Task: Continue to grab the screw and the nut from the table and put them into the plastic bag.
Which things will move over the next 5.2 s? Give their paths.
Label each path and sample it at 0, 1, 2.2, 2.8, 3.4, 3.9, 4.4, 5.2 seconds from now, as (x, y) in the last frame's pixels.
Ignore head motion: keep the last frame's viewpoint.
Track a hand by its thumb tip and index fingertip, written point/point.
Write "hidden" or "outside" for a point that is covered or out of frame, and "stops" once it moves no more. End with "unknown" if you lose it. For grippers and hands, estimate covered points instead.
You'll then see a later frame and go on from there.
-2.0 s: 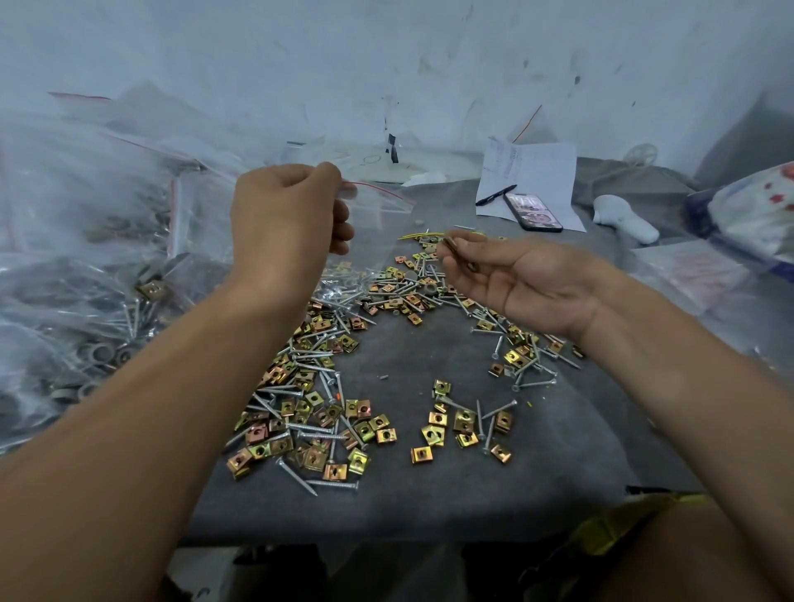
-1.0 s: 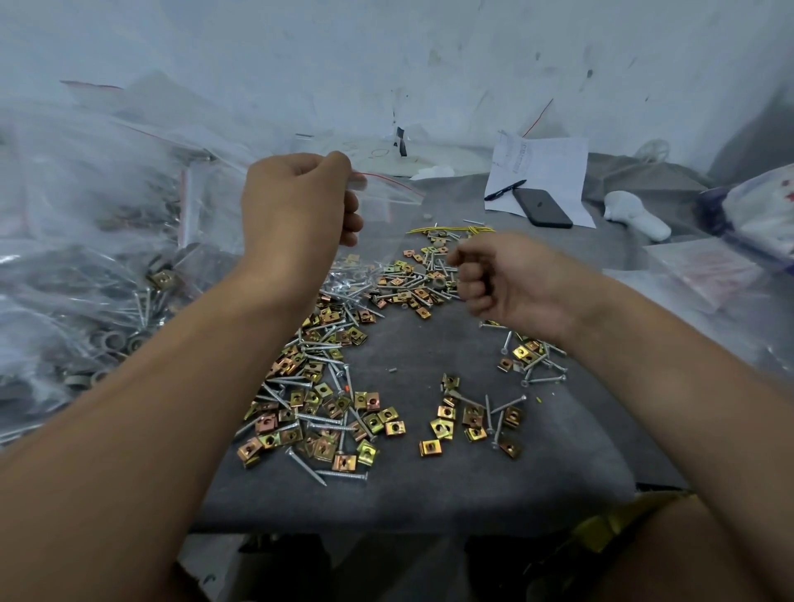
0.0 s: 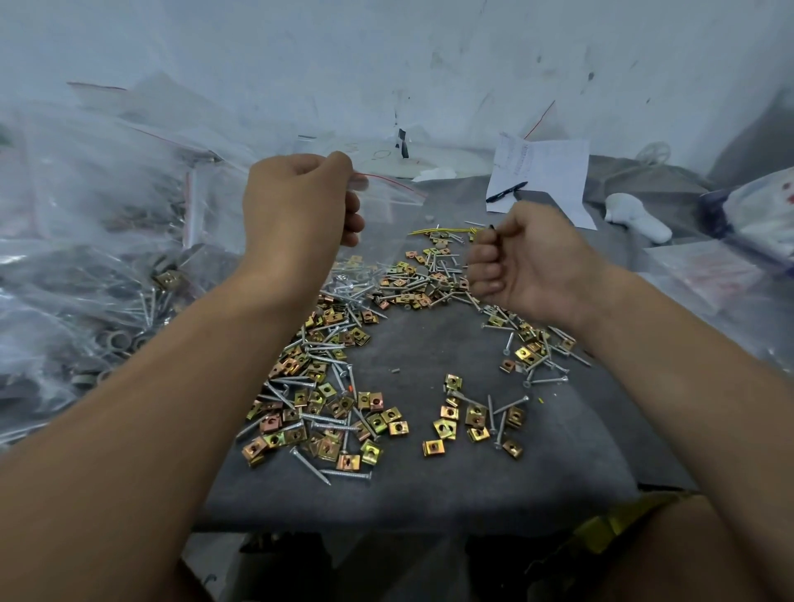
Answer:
clear zip bag with red seal line: (370, 236) (365, 237) (417, 248) (437, 240) (416, 233) (400, 248) (391, 234) (426, 207)
small bunch of gold clip nuts: hidden hidden hidden (462, 201) (426, 216) (414, 271) (387, 278) (413, 278)
left hand: (336, 176)/(364, 185) (333, 179)/(359, 190) (403, 205)/(426, 222) (412, 211)/(430, 225) (394, 195)/(415, 191) (407, 200)/(423, 214) (369, 179)/(387, 188) (370, 152)/(370, 162)
right hand: (492, 239)/(493, 241) (410, 285)/(418, 300) (423, 224)/(435, 229) (481, 191)/(440, 182) (443, 192)/(410, 190) (413, 238)/(399, 226) (425, 225)/(440, 216) (501, 152)/(509, 136)

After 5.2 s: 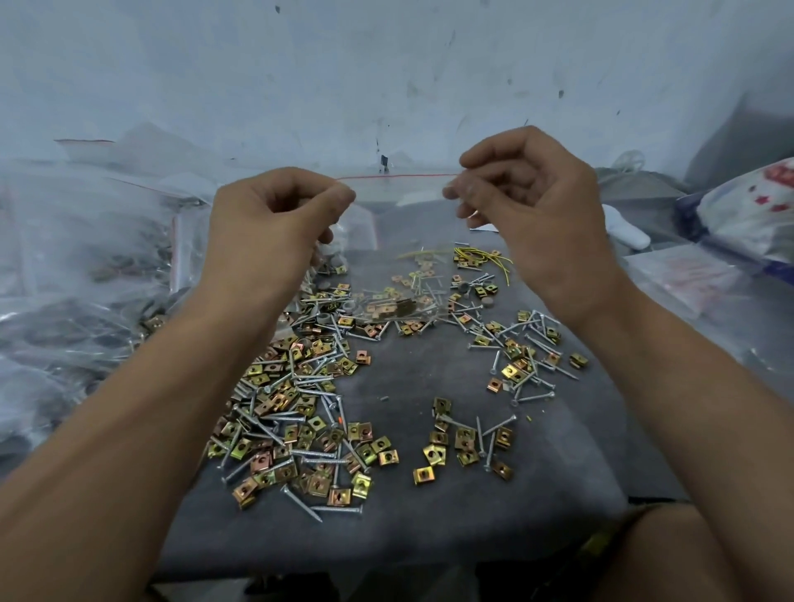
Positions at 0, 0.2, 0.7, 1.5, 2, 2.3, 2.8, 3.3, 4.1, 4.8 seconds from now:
clear zip bag with red seal line: (391, 248) (335, 261) (306, 239) (262, 235) (357, 286) (409, 347) (439, 365) stops
small bunch of gold clip nuts: (395, 307) (344, 317) (305, 298) (274, 294) (343, 320) (380, 334) (438, 355) stops
left hand: (343, 192)/(344, 201) (311, 196)/(313, 207) (272, 159)/(276, 172) (231, 173)/(233, 173) (380, 215)/(381, 224) (556, 349)/(541, 348) (332, 298)/(349, 293) (349, 291)/(345, 297) (294, 259)/(290, 249) (339, 274)/(349, 278)
right hand: (466, 184)/(474, 169) (503, 175)/(494, 179) (478, 300)/(474, 296) (463, 281)/(457, 281) (495, 207)/(487, 215) (530, 184)/(516, 201) (448, 232)/(445, 236) (378, 309)/(379, 301) (376, 315)/(369, 305) (381, 276)/(381, 274)

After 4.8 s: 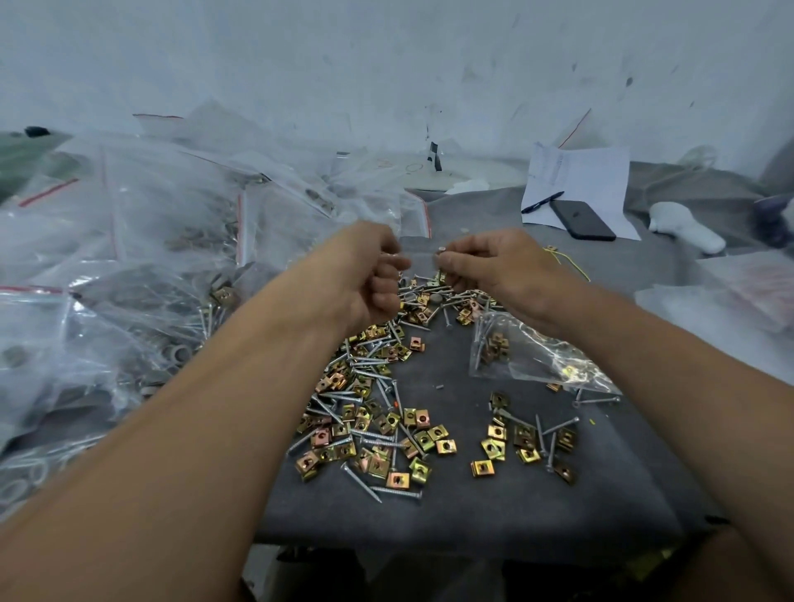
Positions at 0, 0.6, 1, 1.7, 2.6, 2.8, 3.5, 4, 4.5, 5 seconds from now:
small bunch of grey round caps: hidden hidden (424, 242) (330, 238) hidden hidden (363, 258) (352, 230) (392, 230) (409, 233)
left hand: (399, 258)/(410, 263) (434, 245)/(421, 253) (433, 249)/(423, 250) (345, 226)/(353, 215) (308, 213)/(327, 203) (313, 217)/(327, 208) (377, 248)/(380, 234) (351, 208)/(394, 200) (403, 232)/(431, 206) (409, 211)/(459, 206)
right hand: (440, 264)/(439, 261) (452, 255)/(445, 244) (488, 200)/(473, 212) (441, 259)/(429, 258) (372, 309)/(374, 304) (378, 306)/(372, 300) (397, 222)/(391, 216) (383, 289)/(385, 285) (446, 186)/(442, 188) (441, 197)/(428, 199)

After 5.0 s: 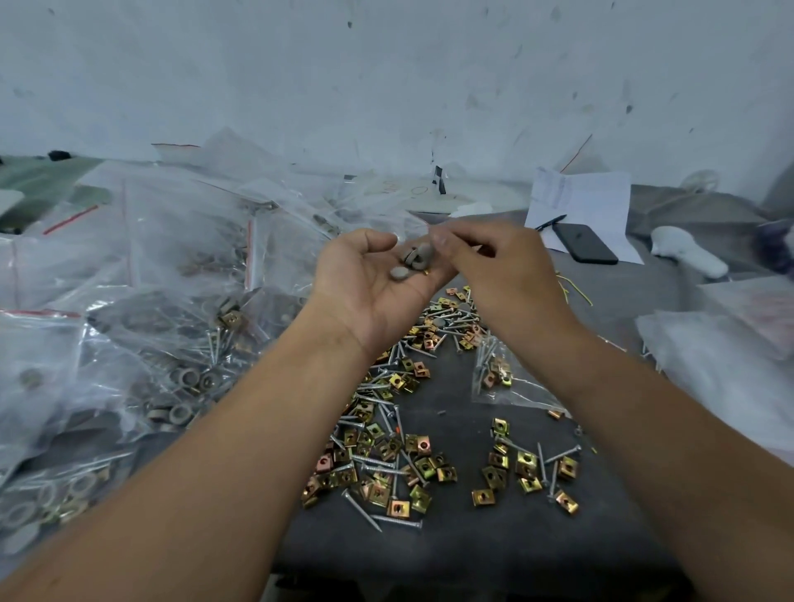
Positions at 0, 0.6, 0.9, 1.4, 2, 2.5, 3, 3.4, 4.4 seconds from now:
clear zip bag with red seal line: (511, 377) (511, 377) (548, 369) (511, 333) (480, 338) (474, 323) (475, 329) (472, 326) (445, 332)
small bunch of gold clip nuts: (496, 372) (496, 372) (492, 374) (493, 365) (478, 377) (472, 373) (474, 375) (472, 374) (430, 383)
small bunch of grey round caps: (412, 261) (396, 290) (389, 303) (442, 325) hidden hidden hidden hidden hidden
left hand: (412, 240)/(461, 235) (406, 282)/(383, 279) (400, 297)/(405, 283) (503, 290)/(492, 312) (463, 283)/(448, 289) (458, 267)/(441, 268) (464, 257)/(454, 281) (458, 259)/(457, 267) (417, 256)/(394, 247)
right hand: (443, 226)/(430, 228) (604, 383)/(585, 347) (607, 355)/(567, 316) (534, 274)/(526, 267) (463, 337)/(464, 260) (438, 342)/(451, 239) (433, 332)/(447, 247) (435, 325)/(449, 243) (433, 318)/(442, 271)

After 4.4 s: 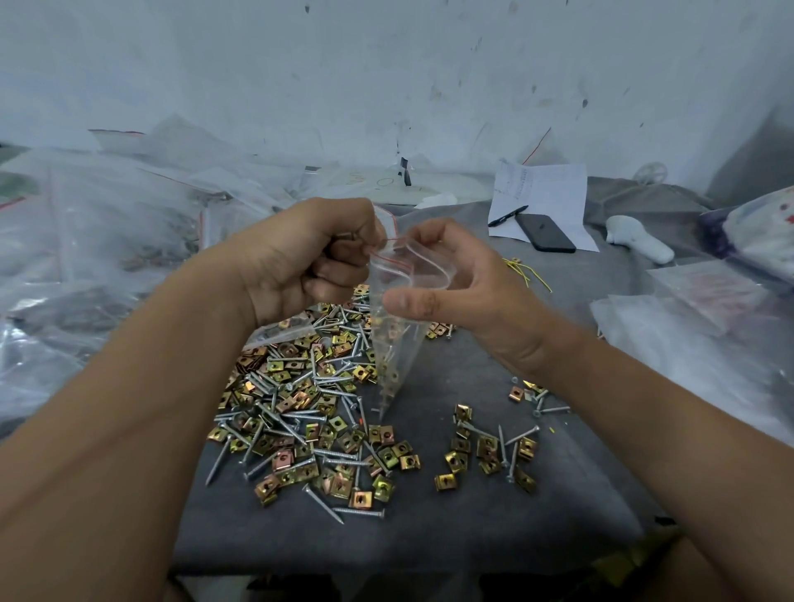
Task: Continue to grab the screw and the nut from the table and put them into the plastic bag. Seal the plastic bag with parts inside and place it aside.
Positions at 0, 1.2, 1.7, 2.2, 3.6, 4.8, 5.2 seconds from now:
clear zip bag with red seal line: (402, 320) (418, 316) (398, 327) (398, 325) (405, 294) (427, 276) (431, 272)
small bunch of gold clip nuts: (390, 372) (417, 368) (412, 373) (413, 371) (411, 361) (408, 336) (418, 331)
small bunch of grey round caps: hidden hidden (365, 240) (366, 231) (405, 342) (404, 320) (411, 321)
left hand: (374, 245)/(350, 235) (373, 192)/(409, 206) (380, 222)/(403, 212) (354, 251)/(386, 232) (392, 164)/(413, 173) (425, 212)/(422, 217) (427, 217)/(421, 225)
right hand: (390, 307)/(401, 260) (381, 296)/(395, 258) (356, 297)/(390, 240) (358, 289)/(406, 248) (420, 266)/(420, 243) (482, 217)/(480, 215) (478, 229)/(477, 217)

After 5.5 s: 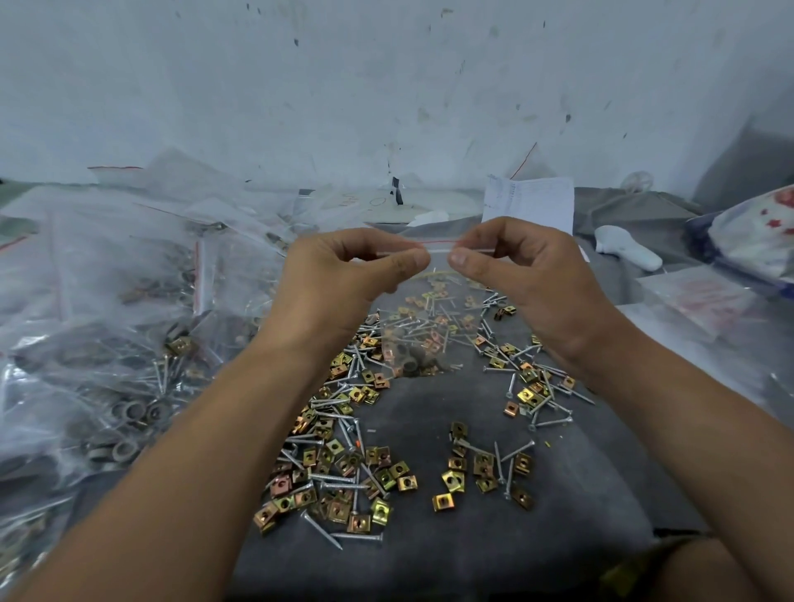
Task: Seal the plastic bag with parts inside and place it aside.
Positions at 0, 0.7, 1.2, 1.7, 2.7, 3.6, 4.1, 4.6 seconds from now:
clear zip bag with red seal line: (424, 308) (433, 301) (424, 308) (422, 309) (434, 309) (443, 316) (440, 293) (530, 266)
small bunch of gold clip nuts: (419, 366) (427, 363) (413, 364) (417, 363) (426, 372) (441, 378) (435, 354) hidden
small bunch of grey round caps: (408, 357) (419, 353) (403, 357) (406, 356) (418, 364) (434, 370) (426, 345) hidden
left hand: (421, 255)/(417, 254) (427, 254)/(419, 245) (427, 250)/(420, 246) (423, 248)/(421, 248) (426, 250)/(421, 251) (436, 257)/(425, 254) (413, 237)/(404, 242) (520, 318)/(515, 318)
right hand: (456, 259)/(457, 253) (478, 243)/(468, 241) (455, 260)/(444, 245) (449, 254)/(439, 245) (468, 253)/(463, 248) (450, 249)/(446, 250) (467, 229)/(463, 225) (540, 181)/(519, 200)

